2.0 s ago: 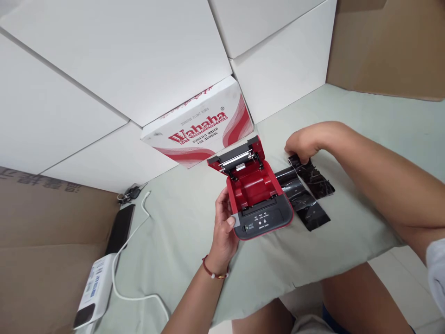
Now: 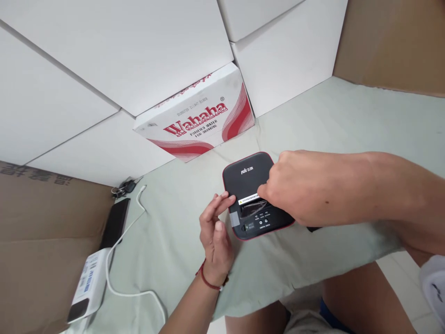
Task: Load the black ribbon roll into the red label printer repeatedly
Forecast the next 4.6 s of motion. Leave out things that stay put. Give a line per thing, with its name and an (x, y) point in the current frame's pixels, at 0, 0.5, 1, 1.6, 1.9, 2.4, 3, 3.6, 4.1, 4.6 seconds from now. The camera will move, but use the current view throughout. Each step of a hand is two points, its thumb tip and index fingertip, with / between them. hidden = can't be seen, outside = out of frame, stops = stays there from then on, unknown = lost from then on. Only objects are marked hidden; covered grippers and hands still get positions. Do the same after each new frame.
red and black label printer: (256, 197) (256, 196) (253, 192) (252, 189) (253, 188) (255, 188) (255, 187) (254, 187) (255, 186) (256, 195)
black ribbon roll: (313, 213) (313, 213) (313, 213) (313, 213) (299, 194) (288, 178) (300, 167) (254, 185) stops
black ribbon roll: (253, 208) (254, 199) (255, 190) (255, 191) (290, 167) (319, 174) stops
left hand: (219, 223)/(218, 201) (235, 214)/(212, 188) (236, 214)/(220, 183) (232, 215)/(228, 187) (232, 215)/(229, 188) (231, 215)/(229, 188) (231, 215)/(229, 189) (258, 251)/(250, 218) (258, 243)/(260, 225) (232, 245)/(216, 209)

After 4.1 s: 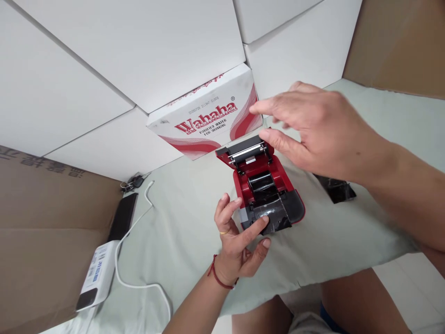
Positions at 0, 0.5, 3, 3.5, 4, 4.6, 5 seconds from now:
red and black label printer: (263, 184) (265, 192) (264, 186) stops
black ribbon roll: (261, 184) (261, 184) (300, 167) (322, 222) stops
black ribbon roll: (334, 186) (334, 186) (334, 186) (313, 157) (291, 169) (261, 184) (264, 195)
left hand: (265, 241)/(268, 222) (241, 240)/(226, 205) (243, 209)/(237, 183) (243, 210)/(237, 185) (235, 214)/(235, 187) (271, 246)/(268, 222) (267, 233)/(273, 219)
right hand: (261, 128)/(249, 117) (289, 196)/(295, 197) (303, 167)/(301, 165) (318, 158)/(311, 155) unknown

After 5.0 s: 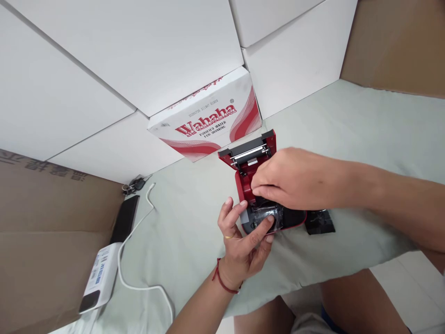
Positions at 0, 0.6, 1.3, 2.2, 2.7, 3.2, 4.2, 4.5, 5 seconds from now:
black ribbon roll: (318, 219) (318, 219) (318, 219) (318, 219) (318, 219) (318, 219) (319, 179) (264, 184) (259, 179)
black ribbon roll: (264, 195) (268, 214) (268, 214) (268, 214) (264, 187) (288, 181) (318, 152) stops
left hand: (267, 234)/(273, 219) (263, 231)/(267, 217) (244, 219)/(246, 199) (249, 211)/(224, 177) (245, 210)/(238, 186) stops
right hand: (258, 186)/(265, 194) (296, 198)/(302, 200) (289, 197)/(285, 202) (298, 227)/(306, 234) (268, 182)/(268, 184) (287, 177)/(289, 180) (317, 176)/(318, 181) (272, 182)/(269, 182) (263, 174)/(258, 173)

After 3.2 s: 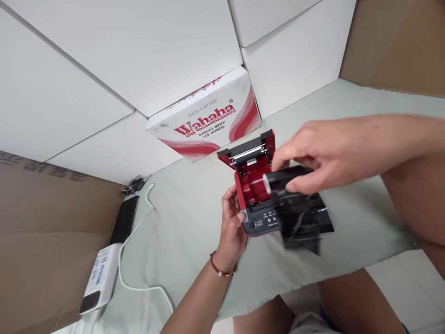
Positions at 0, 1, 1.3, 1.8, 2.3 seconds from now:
black ribbon roll: (321, 215) (317, 179) (262, 184) (258, 178) (259, 179)
black ribbon roll: (286, 181) (316, 152) stops
right hand: (285, 178)/(288, 180) (315, 176)/(317, 181) (271, 182)/(268, 182) (262, 175)/(257, 173) (264, 178)/(259, 175)

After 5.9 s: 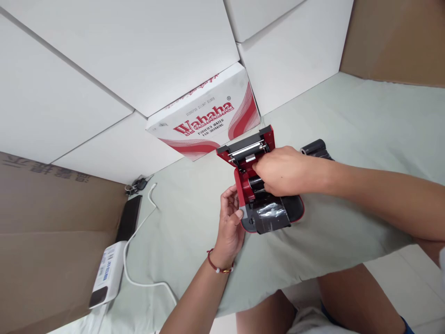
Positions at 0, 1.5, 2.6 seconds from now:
black ribbon roll: (261, 185) (320, 205) (320, 205)
black ribbon roll: (314, 149) hidden (261, 182)
left hand: (241, 209)/(239, 188) (238, 208)/(238, 189) (264, 237)/(266, 222)

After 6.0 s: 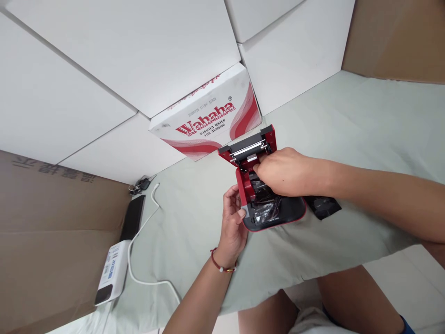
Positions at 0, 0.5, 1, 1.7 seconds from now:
black ribbon roll: (323, 204) (323, 204) (323, 204) (320, 188)
black ribbon roll: (263, 185) (301, 160) (314, 164) (306, 152)
right hand: (271, 176)/(266, 179) (290, 132)/(307, 155) (301, 161)/(287, 156) (313, 182)/(311, 180)

